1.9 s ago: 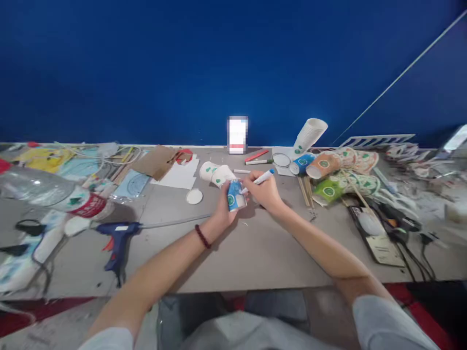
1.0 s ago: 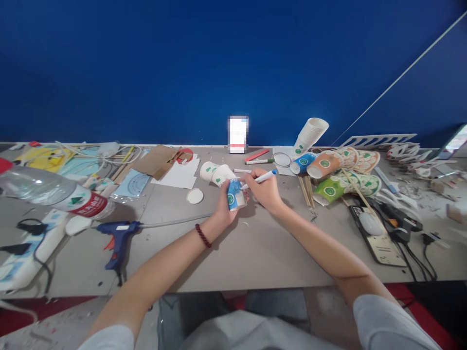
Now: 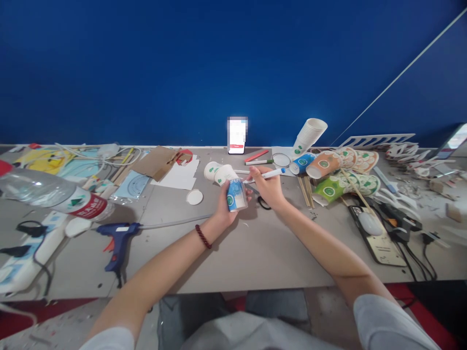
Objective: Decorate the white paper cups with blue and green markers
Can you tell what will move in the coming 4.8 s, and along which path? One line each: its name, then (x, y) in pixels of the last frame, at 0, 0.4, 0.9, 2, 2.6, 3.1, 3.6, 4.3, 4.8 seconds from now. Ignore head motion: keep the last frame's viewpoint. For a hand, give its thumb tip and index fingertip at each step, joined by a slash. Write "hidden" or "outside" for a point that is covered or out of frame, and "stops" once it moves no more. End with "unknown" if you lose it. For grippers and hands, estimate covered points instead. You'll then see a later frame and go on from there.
white marker with blue end: (266, 176) (261, 174) (258, 179) (257, 181) (257, 182) (258, 182) (256, 182) (256, 184) (257, 180)
right hand: (247, 164)/(248, 181) (244, 174)/(246, 169) (246, 185)/(245, 184) (246, 188)/(247, 190) stops

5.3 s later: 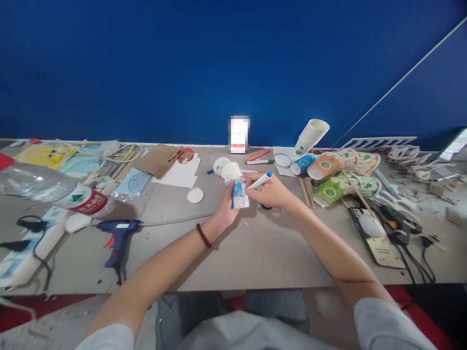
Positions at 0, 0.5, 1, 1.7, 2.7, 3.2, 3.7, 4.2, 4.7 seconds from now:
white marker with blue end: (259, 182) (267, 174) (266, 176) (266, 198) (268, 198) (266, 200) (273, 192) (267, 198) (266, 200)
left hand: (235, 176)/(242, 180) (233, 175)/(241, 179) (232, 176)/(240, 181) (241, 181)/(242, 181) (243, 182)/(241, 180) (243, 182)/(241, 180) (241, 181)/(243, 180) (239, 179)/(241, 179) (238, 179)/(241, 180)
right hand: (248, 191)/(249, 194) (250, 180)/(247, 176) (248, 182)/(251, 181) (251, 198)/(251, 197) (252, 199)/(252, 199) (251, 201)/(251, 201) (255, 190)/(255, 191) (249, 197)/(249, 198) (249, 198)/(250, 201)

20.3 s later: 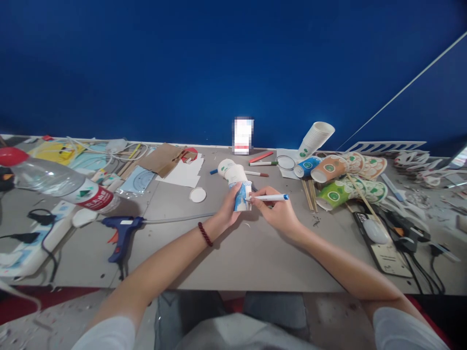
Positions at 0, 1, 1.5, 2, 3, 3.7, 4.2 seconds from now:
white marker with blue end: (269, 198) (268, 198) (269, 198) (269, 198) (268, 199) (280, 189) (278, 190)
right hand: (251, 198)/(253, 201) (251, 200)/(253, 201) (251, 199)/(253, 201) (250, 199)/(253, 202) (250, 201)/(252, 203) (258, 188)/(261, 191) (256, 192)/(261, 193)

